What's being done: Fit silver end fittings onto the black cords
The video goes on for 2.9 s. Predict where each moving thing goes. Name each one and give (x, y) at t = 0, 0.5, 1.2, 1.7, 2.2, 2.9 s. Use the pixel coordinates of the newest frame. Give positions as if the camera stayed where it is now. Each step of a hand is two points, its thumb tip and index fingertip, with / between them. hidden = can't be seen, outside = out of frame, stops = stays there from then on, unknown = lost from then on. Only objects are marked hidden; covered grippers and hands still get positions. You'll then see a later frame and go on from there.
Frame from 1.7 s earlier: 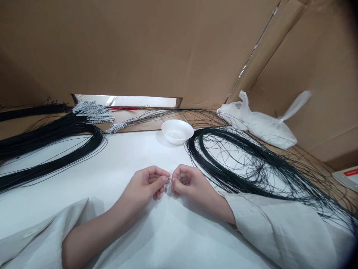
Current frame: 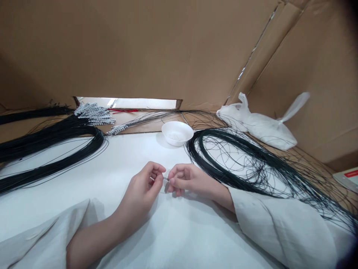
short black cord with silver-white spiral fitting: (167, 179) (169, 178) (169, 178) (166, 173) (166, 169) (167, 168)
left hand: (163, 175)/(165, 174) (171, 175)/(172, 180) (170, 176)/(170, 178) (158, 164)/(156, 165) stops
right hand: (169, 181)/(170, 182) (169, 179)/(170, 182) (168, 178)/(167, 181) (175, 185)/(178, 184) (176, 175)/(177, 179) (177, 173)/(178, 176)

